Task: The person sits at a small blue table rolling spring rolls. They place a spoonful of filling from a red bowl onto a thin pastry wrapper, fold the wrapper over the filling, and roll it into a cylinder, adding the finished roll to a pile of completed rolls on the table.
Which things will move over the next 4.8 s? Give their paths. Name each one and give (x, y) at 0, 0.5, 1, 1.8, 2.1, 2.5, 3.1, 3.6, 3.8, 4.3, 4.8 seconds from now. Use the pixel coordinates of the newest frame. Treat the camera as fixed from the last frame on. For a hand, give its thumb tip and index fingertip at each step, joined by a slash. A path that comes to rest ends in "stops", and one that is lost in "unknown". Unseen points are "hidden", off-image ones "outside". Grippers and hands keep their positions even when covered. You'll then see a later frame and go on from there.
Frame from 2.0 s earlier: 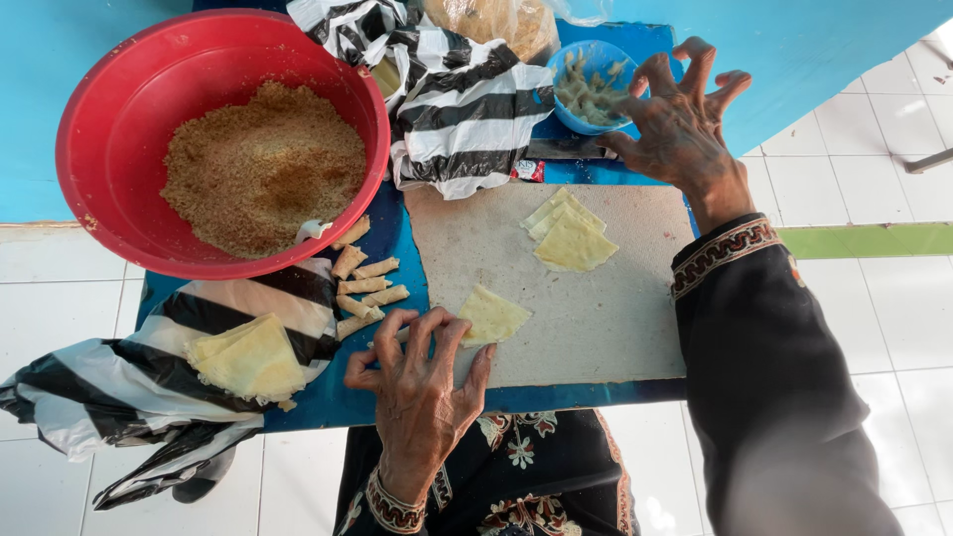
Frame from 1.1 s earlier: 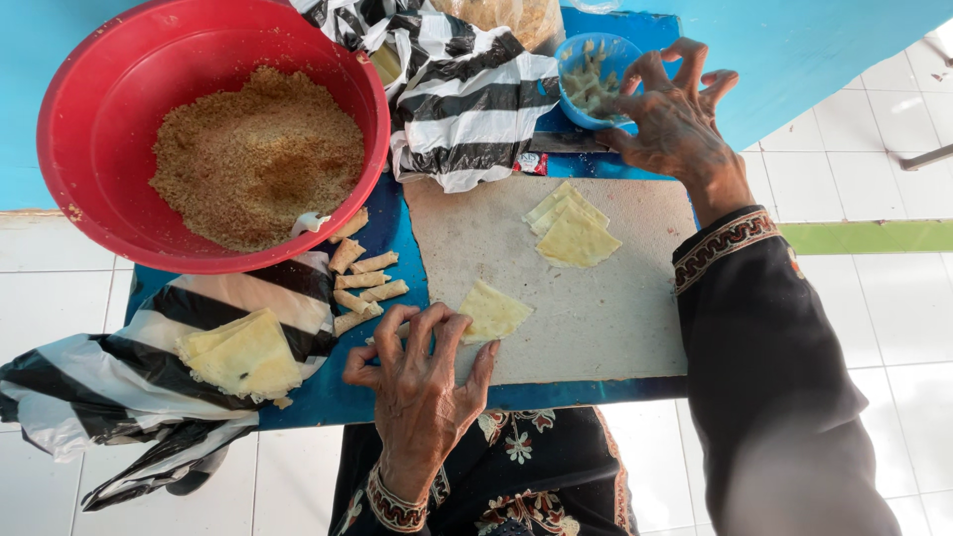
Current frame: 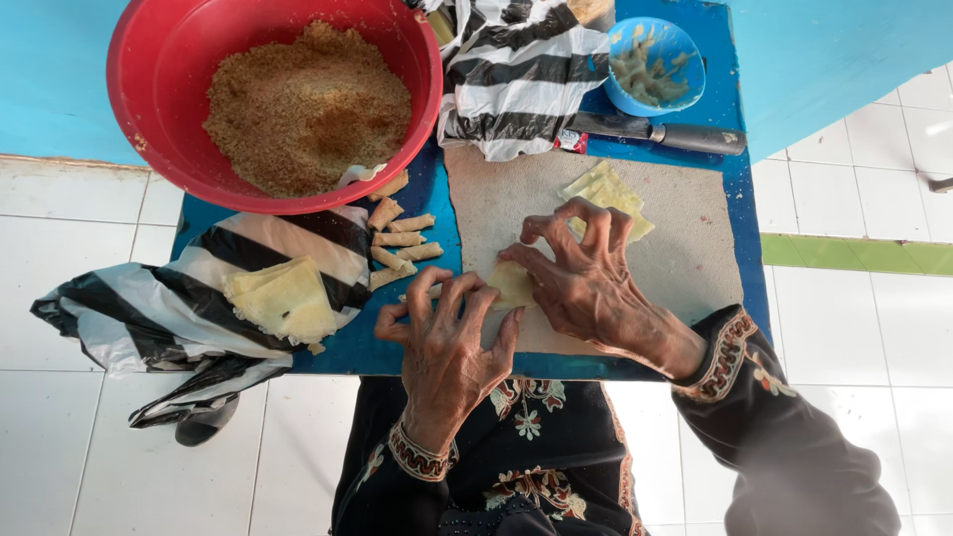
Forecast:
white plastic spoon: (359, 174) (359, 174) (359, 174) (397, 116) (385, 120) (384, 119) (387, 115) (430, 107) (430, 108) (439, 98) (539, 221)
left hand: (517, 313)/(492, 301) (517, 312)/(494, 304) (520, 315)/(495, 309) (513, 312)/(502, 306) (514, 311)/(500, 306) (511, 311)/(500, 305) (511, 309)/(501, 303) (509, 305)/(499, 294) (509, 303)/(500, 294) (502, 299)/(498, 291) (489, 303)/(471, 289)
right hand: (535, 287)/(504, 257) (547, 289)/(516, 255) (548, 304)/(524, 279) (426, 97)/(420, 96) (401, 82)/(392, 96) (416, 75)/(399, 86) (433, 75)/(413, 80) (487, 74)/(463, 75) (487, 75)/(465, 76) (497, 71)/(478, 74) (605, 197)/(585, 201)

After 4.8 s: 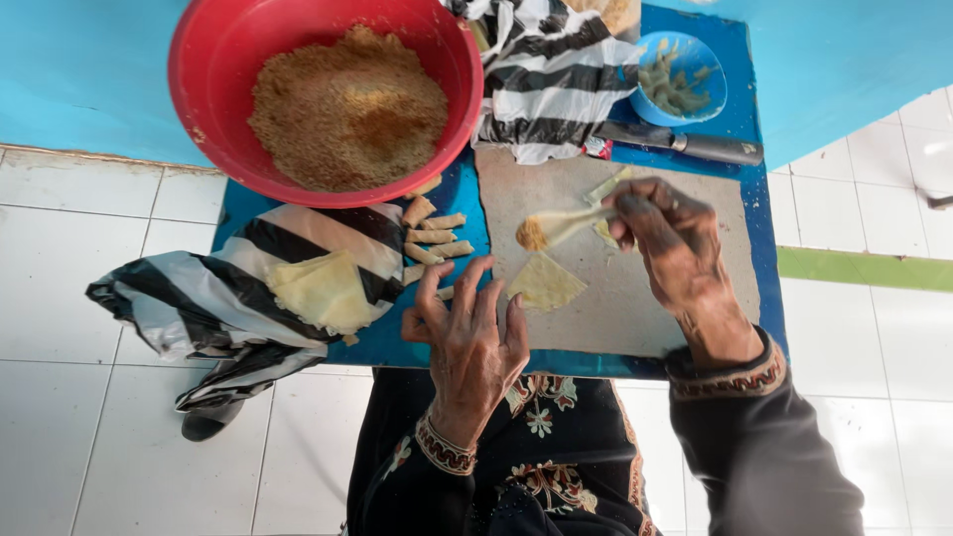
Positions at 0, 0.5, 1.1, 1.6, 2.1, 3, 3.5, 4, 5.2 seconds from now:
white plastic spoon: (563, 223) (568, 275) (590, 227) (391, 108) (411, 143) stops
left hand: (514, 301)/(498, 287) (510, 307)/(501, 297) (520, 306)/(514, 292) (516, 300)/(518, 286) (516, 309)/(514, 284) (517, 308)/(512, 283) (517, 306)/(510, 283) (520, 300)/(514, 284) (528, 321)/(524, 285)
right hand: (630, 201)/(610, 205) (629, 273)/(618, 268) (664, 218)/(645, 214) (453, 132)/(419, 100) (579, 288)/(539, 244) (580, 301)/(543, 252) (575, 307)/(540, 258) (584, 303)/(583, 272) (550, 316)/(558, 279)

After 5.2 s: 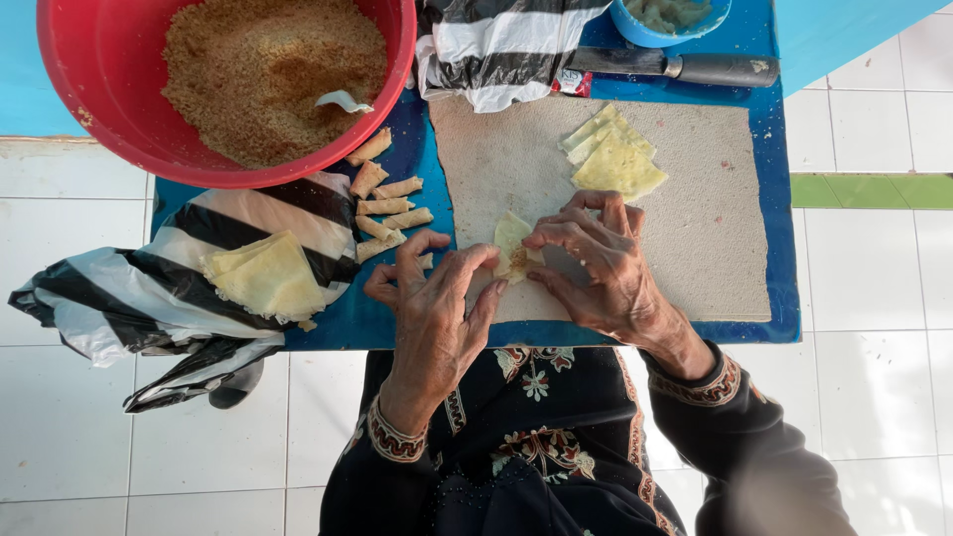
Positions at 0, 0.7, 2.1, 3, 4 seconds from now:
thin yellow pastry wrapper: (514, 249) (513, 250) (509, 235) (506, 230) (507, 224)
left hand: (504, 289)/(493, 252) (501, 290)/(504, 249) (500, 285)/(504, 241) (504, 272)/(503, 252) (497, 254)/(499, 231)
right hand: (529, 281)/(532, 242) (540, 273)/(533, 252) (520, 280)/(509, 251) (521, 257)/(514, 239) (518, 256)/(518, 234)

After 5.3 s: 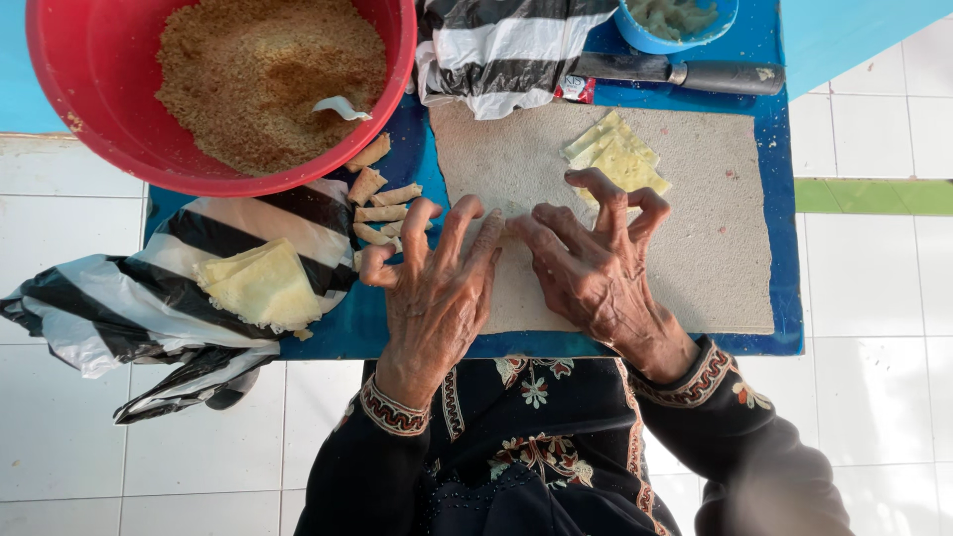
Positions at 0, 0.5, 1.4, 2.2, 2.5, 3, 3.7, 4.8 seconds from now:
thin yellow pastry wrapper: (508, 225) (502, 199) (398, 209) (370, 212) stops
thin yellow pastry wrapper: (625, 164) (625, 164) (625, 164) (605, 176) (598, 173) (600, 157) (672, 111) (532, 269)
left hand: (489, 254)/(489, 218) (415, 252)/(377, 218) (384, 254)/(364, 210) (487, 261)/(470, 221) (566, 231)/(587, 173) (569, 216)/(588, 139) (567, 212)/(581, 174) (485, 267)/(485, 230)
right hand: (537, 251)/(516, 218) (499, 238)/(507, 172) (422, 201)/(415, 188) (616, 218)/(626, 197) (619, 210)/(622, 181) (610, 195)/(619, 180) (695, 106)/(684, 114) (531, 311)/(537, 299)

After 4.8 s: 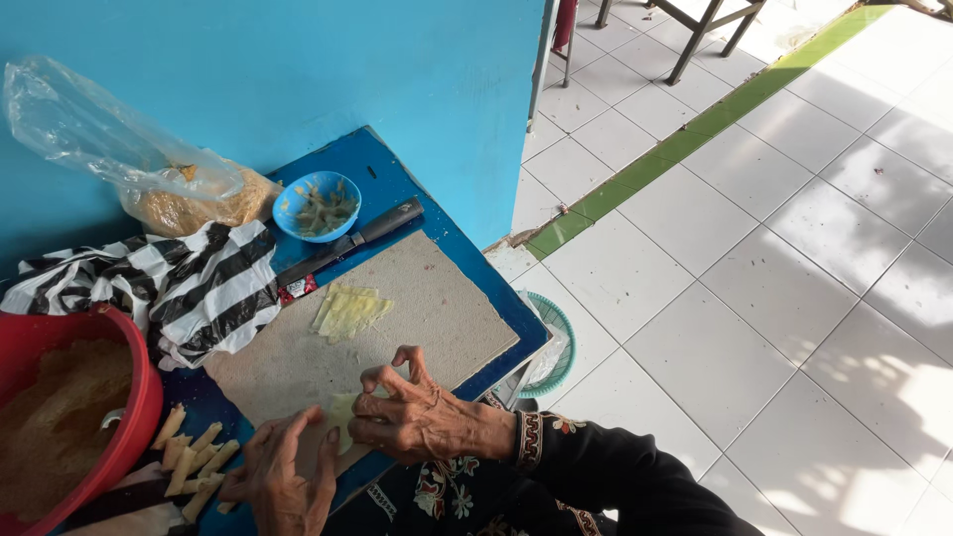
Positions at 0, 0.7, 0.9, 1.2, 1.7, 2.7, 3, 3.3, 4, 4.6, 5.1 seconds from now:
white plastic spoon: (113, 418) (113, 418) (113, 418) (121, 390) (117, 396) (109, 395) (109, 394) (109, 400) (150, 371) stops
thin yellow pastry wrapper: (344, 417) (379, 417) stops
left hand: (332, 435)/(314, 409) (368, 436)/(322, 416) (366, 438)/(325, 418) (367, 439)/(327, 415) (373, 442)/(323, 416) (358, 448)/(312, 426) (357, 442)/(310, 425) (353, 454)/(313, 434) (363, 443)/(319, 417) stops
right hand: (363, 447)/(357, 436) (213, 394)/(191, 380) (123, 410)/(133, 386) (128, 371)/(158, 354) (133, 349)/(163, 345) (118, 392)/(150, 385) (112, 389)/(138, 381) (117, 401)/(141, 368) (173, 344)/(198, 348) stops

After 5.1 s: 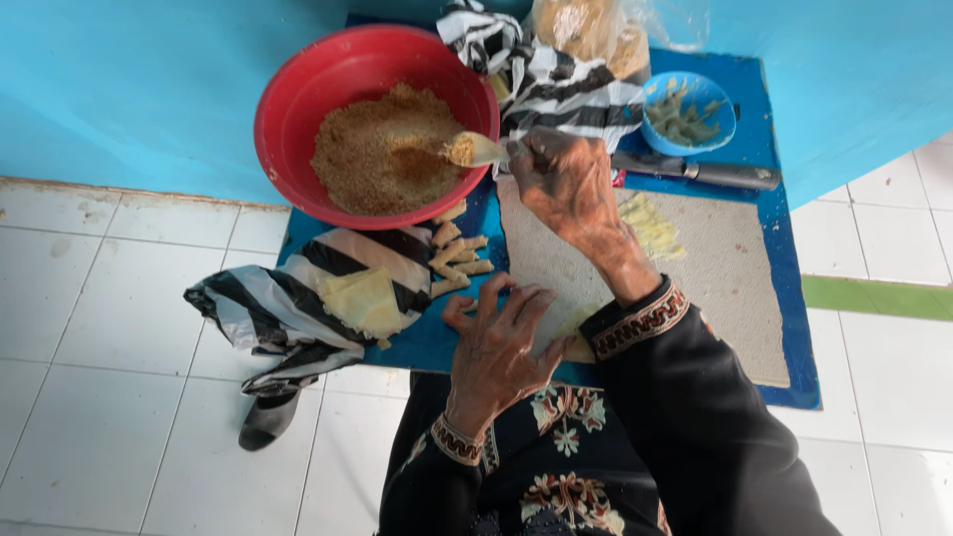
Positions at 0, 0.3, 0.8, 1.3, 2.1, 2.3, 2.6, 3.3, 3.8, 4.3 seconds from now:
white plastic spoon: (484, 150) (483, 153) (622, 303) (615, 326) (612, 325) (618, 326) (625, 330) (465, 164) (444, 178) (444, 178)
left hand: (564, 341)/(547, 297) (564, 338)/(547, 296) (565, 356)/(548, 315) (564, 353)/(556, 325) (567, 349)/(558, 318) (570, 355)/(558, 320) (575, 353)/(560, 317) (571, 357)/(569, 325) stops
right hand: (517, 143)/(528, 162) (521, 145)/(527, 165) (659, 305)/(656, 302) (648, 346)/(649, 333) (647, 346)/(651, 335) (655, 343)/(659, 337) (664, 343)/(668, 338) (496, 188)/(495, 159) (616, 337)/(591, 325) (613, 376)/(585, 349)

